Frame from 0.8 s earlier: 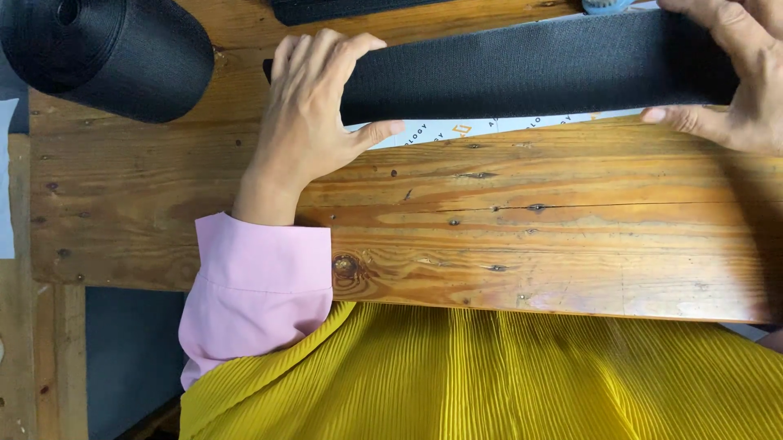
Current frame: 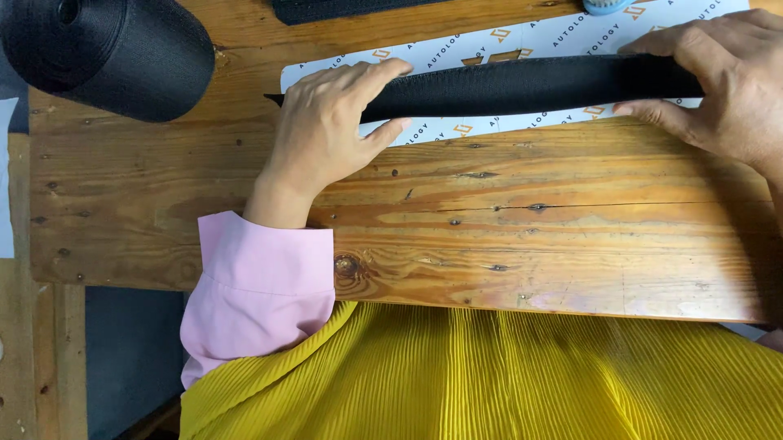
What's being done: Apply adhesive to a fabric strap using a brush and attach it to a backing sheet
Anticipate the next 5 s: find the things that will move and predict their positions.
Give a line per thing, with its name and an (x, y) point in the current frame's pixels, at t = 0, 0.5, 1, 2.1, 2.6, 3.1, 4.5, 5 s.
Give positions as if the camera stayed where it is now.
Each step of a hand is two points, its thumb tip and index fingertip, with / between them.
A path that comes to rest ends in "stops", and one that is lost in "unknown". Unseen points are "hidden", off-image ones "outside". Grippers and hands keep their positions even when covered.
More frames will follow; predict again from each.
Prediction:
black fabric strap: (526, 86) (526, 89) (527, 91) (528, 85) (532, 82) (535, 79) stops
left hand: (411, 120)/(404, 68) (411, 115)/(405, 84) (409, 109)/(404, 90) (415, 123)/(405, 68) stops
right hand: (613, 107)/(632, 46) (618, 95)/(626, 56) (621, 91)/(630, 57) (612, 112)/(624, 30) (609, 121)/(628, 15) (608, 119)/(627, 13) (608, 104)/(637, 3) (610, 112)/(630, 10)

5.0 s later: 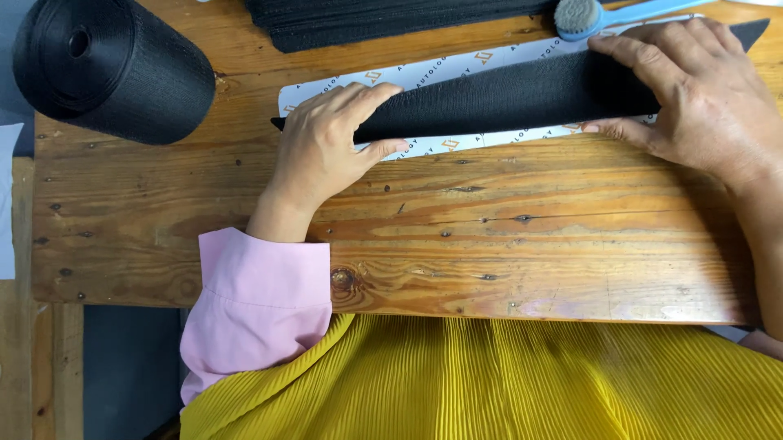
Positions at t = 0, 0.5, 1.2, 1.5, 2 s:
left hand: (409, 141)/(396, 87) (408, 135)/(391, 104) (406, 137)/(398, 96) (398, 141)/(390, 80) (393, 127)/(386, 85)
right hand: (589, 126)/(602, 34) (584, 123)/(595, 45) (593, 105)/(612, 62) (607, 114)/(629, 34) (616, 92)/(641, 50)

